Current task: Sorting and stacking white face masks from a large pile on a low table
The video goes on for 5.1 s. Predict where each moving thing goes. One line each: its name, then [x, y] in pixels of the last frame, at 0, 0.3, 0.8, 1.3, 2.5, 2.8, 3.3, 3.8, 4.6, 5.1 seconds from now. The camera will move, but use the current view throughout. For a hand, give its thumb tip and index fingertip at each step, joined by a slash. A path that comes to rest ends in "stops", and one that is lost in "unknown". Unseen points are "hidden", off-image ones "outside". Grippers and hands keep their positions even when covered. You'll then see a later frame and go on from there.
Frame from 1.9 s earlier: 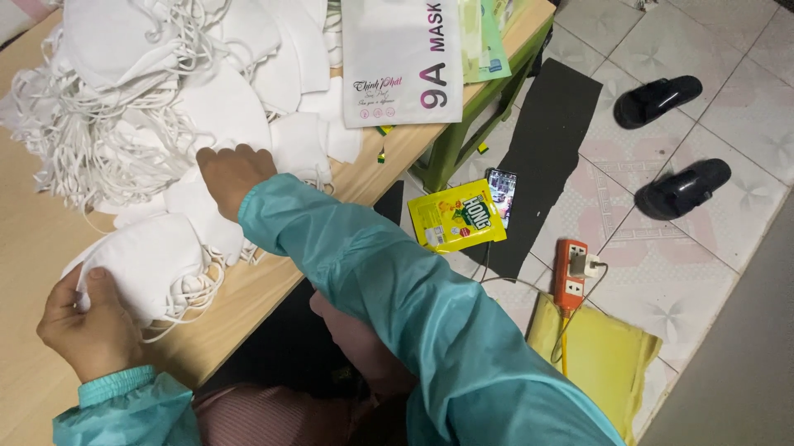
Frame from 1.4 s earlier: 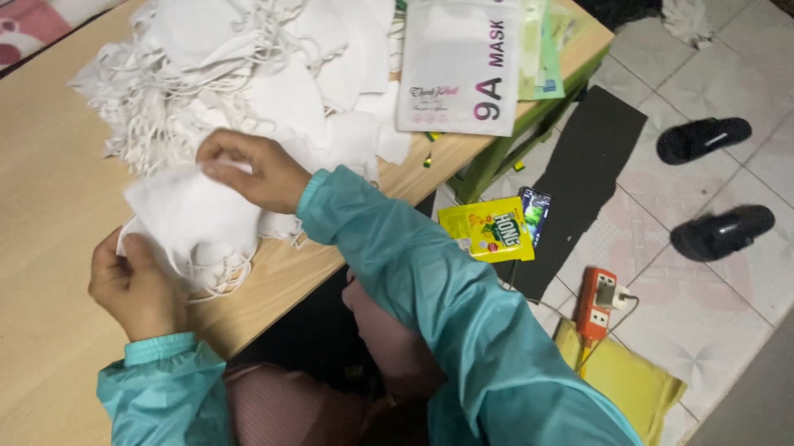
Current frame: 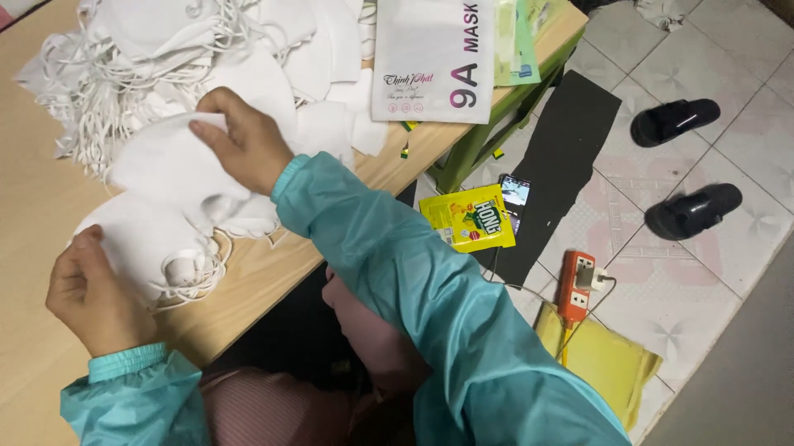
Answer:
stack of white face masks: [146, 248] [156, 239] [135, 238] [138, 237] [169, 232] [151, 233] [143, 246] [179, 260] [142, 250] [170, 264]
white face mask: [171, 164] [153, 220] [130, 225] [134, 225] hidden hidden hidden hidden hidden hidden
white face mask: hidden hidden [227, 184] [226, 187] [166, 220] [148, 222] hidden hidden hidden hidden
white face mask: hidden hidden hidden hidden hidden [236, 187] [215, 163] [189, 248] [145, 242] hidden
white face mask: hidden hidden hidden hidden hidden hidden hidden hidden [236, 200] [181, 243]
left hand: [87, 242]/[100, 236] [111, 242]/[116, 235] [98, 260]/[37, 229] [100, 259]/[101, 238] [116, 239]/[114, 236] [84, 240]/[88, 240] [93, 258]/[55, 244] [147, 248]/[139, 238] [89, 243]/[87, 234] [110, 247]/[134, 231]
right hand: [198, 127]/[199, 120] [166, 178]/[167, 161] [247, 160]/[237, 127] [256, 154]/[246, 145] [172, 179]/[185, 168] [247, 176]/[241, 138] [229, 128]/[238, 121] [187, 220]/[189, 209] [247, 153]/[246, 148] [197, 190]/[195, 185]

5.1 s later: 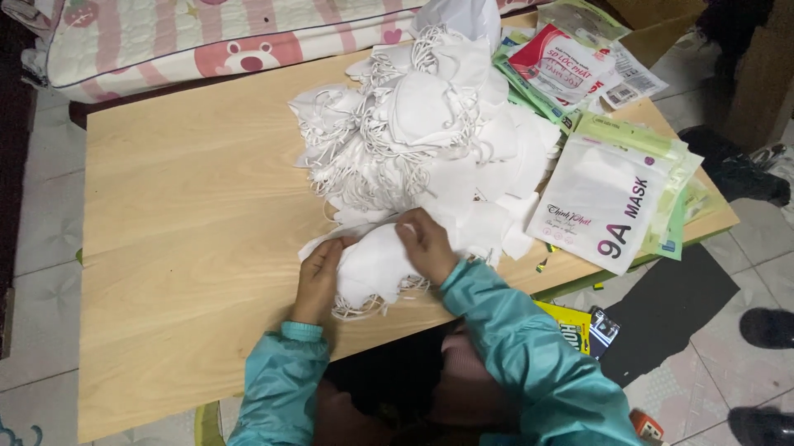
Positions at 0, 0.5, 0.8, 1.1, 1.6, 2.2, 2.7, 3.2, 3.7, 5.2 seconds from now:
white face mask: hidden [418, 238] [417, 234] [405, 235] [364, 258] [362, 258] [364, 260] hidden hidden hidden
white face mask: hidden hidden hidden hidden [415, 242] [415, 242] [412, 243] [386, 244] [361, 258] hidden
left hand: [334, 245]/[350, 240] [338, 253]/[334, 228] [336, 257]/[343, 244] [335, 243]/[345, 245] [342, 257]/[337, 247] [338, 260]/[341, 243] [339, 262]/[345, 249] [337, 246]/[341, 245] [338, 255]/[337, 250] [337, 256]/[344, 247]
right hand: [401, 228]/[399, 223] [423, 234]/[440, 207] [443, 205]/[443, 199] [442, 198]/[440, 194] [427, 234]/[439, 208] [431, 239]/[434, 220] [426, 243]/[429, 234] [417, 220]/[416, 210] [439, 227]/[453, 207] [444, 234]/[449, 225]

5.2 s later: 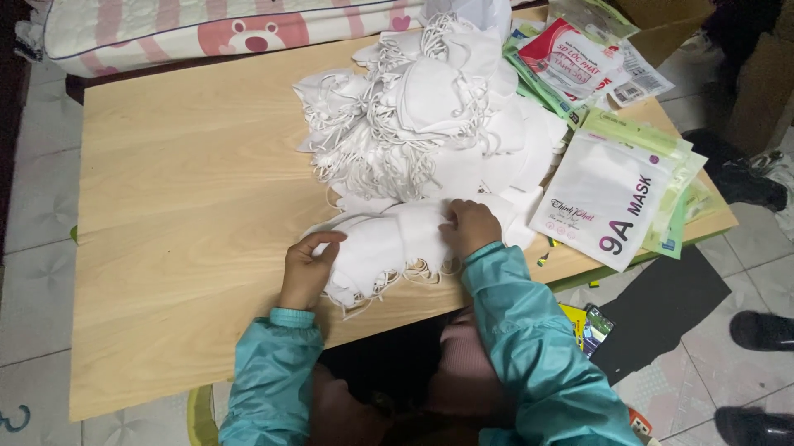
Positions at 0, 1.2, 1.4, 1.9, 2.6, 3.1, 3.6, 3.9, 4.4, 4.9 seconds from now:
white face mask: [423, 233] [380, 249] [370, 248] hidden hidden hidden hidden hidden hidden hidden
white face mask: hidden hidden hidden [379, 229] [360, 249] [359, 243] hidden hidden hidden hidden
white face mask: hidden hidden hidden hidden [418, 227] [438, 217] [379, 243] [368, 244] [365, 246] hidden
white face mask: hidden hidden hidden hidden hidden hidden hidden [424, 232] [421, 238] [388, 227]
left hand: [337, 246]/[344, 237] [346, 243]/[348, 240] [337, 240]/[340, 241] [328, 237]/[328, 221] [331, 240]/[334, 241] [327, 236]/[327, 223] [352, 242]/[346, 225] [339, 243]/[342, 226] [335, 244]/[343, 231] [341, 231]/[344, 232]
right hand: [445, 228]/[450, 219] [406, 218]/[409, 215] [396, 230]/[403, 213] [420, 217]/[419, 207] [436, 218]/[446, 197] [468, 191]/[466, 186] [409, 219]/[408, 209] [436, 219]/[448, 193] [435, 230]/[440, 215] [422, 203]/[423, 195]

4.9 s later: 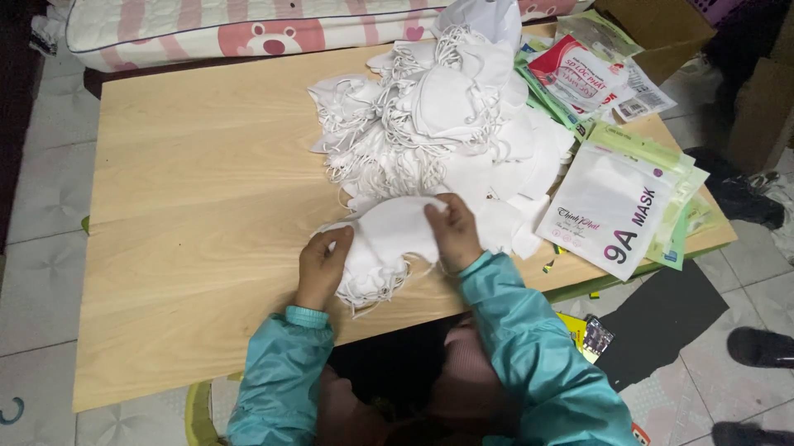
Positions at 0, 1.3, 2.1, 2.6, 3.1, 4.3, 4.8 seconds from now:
stack of white face masks: [371, 263] [354, 223] [355, 232] [380, 245] [358, 233] [364, 236] [364, 236]
white face mask: hidden [431, 221] [355, 228] hidden hidden hidden hidden
white face mask: hidden hidden [441, 220] [382, 236] [360, 227] hidden hidden
white face mask: hidden hidden hidden hidden [429, 227] [365, 231] [365, 231]
left hand: [349, 231]/[351, 233] [330, 229]/[335, 220] [328, 236]/[328, 211] [365, 244]/[360, 228] [338, 236]/[341, 219] stops
right hand: [429, 207]/[430, 199] [455, 227]/[467, 186] [472, 196]/[474, 189] [407, 220]/[409, 215] [454, 228]/[463, 210] [457, 228]/[468, 212] [473, 210]/[473, 204]

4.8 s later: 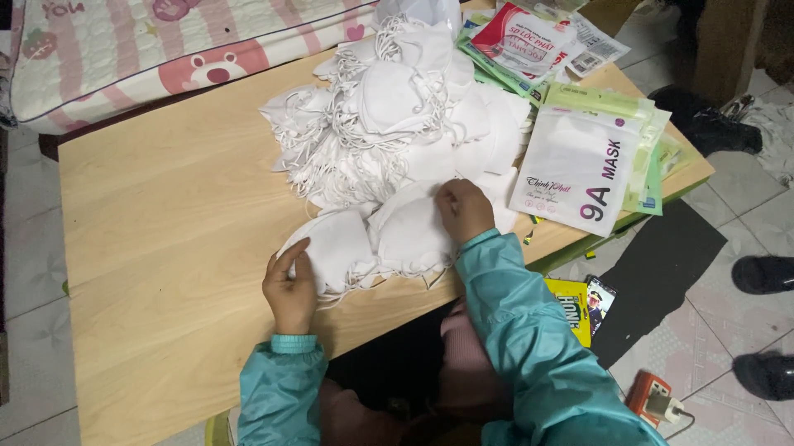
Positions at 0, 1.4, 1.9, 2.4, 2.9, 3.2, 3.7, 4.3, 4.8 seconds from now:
stack of white face masks: [334, 249] [331, 253] [350, 264] [331, 256] [327, 256] [343, 268] [350, 260] [336, 258] [355, 269]
white face mask: [411, 225] [331, 248] hidden hidden hidden hidden hidden hidden hidden
white face mask: hidden [408, 230] [357, 254] [331, 250] [327, 250] hidden hidden hidden hidden
white face mask: hidden hidden hidden [403, 232] [402, 241] [354, 253] [351, 252] [336, 252] hidden
white face mask: hidden hidden hidden hidden hidden hidden [409, 223] [418, 207] [365, 243]
left hand: [304, 256]/[308, 242] [299, 262]/[308, 248] [331, 256]/[328, 250] [296, 256]/[295, 250] [296, 261]/[299, 247] [334, 255]/[323, 247] [321, 258]/[317, 252] [306, 261]/[306, 253] [335, 252]/[325, 243]
right hand: [441, 200]/[440, 194] [424, 207]/[425, 198] [377, 226]/[379, 221] [415, 231]/[418, 204] [410, 210]/[416, 212] [372, 222]/[376, 224] [422, 221]/[432, 194] [444, 184]/[442, 179] [390, 209]/[387, 204]

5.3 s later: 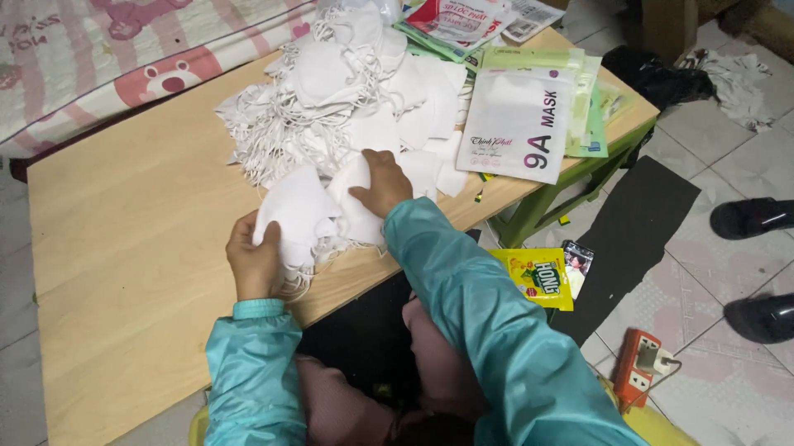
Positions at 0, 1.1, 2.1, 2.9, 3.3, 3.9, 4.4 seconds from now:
stack of white face masks: [295, 217] [303, 231] [284, 209] [306, 229] stops
white face mask: [355, 201] [309, 216] [289, 200] hidden hidden hidden hidden
white face mask: hidden hidden [356, 177] [313, 221] [304, 225] [307, 228] hidden
white face mask: hidden hidden hidden hidden [356, 179] [359, 181] [309, 226]
left hand: [272, 223]/[262, 212] [298, 212]/[290, 213] [265, 220]/[249, 189] [288, 232]/[285, 230] [283, 230]/[283, 233] [294, 235]/[293, 235] [294, 236]/[288, 230]
right hand: [355, 188]/[366, 153] [334, 205]/[342, 196] [366, 173]/[370, 168] [334, 193]/[336, 179] [363, 190]/[375, 150] [382, 163]/[386, 157] [342, 186]/[346, 166]

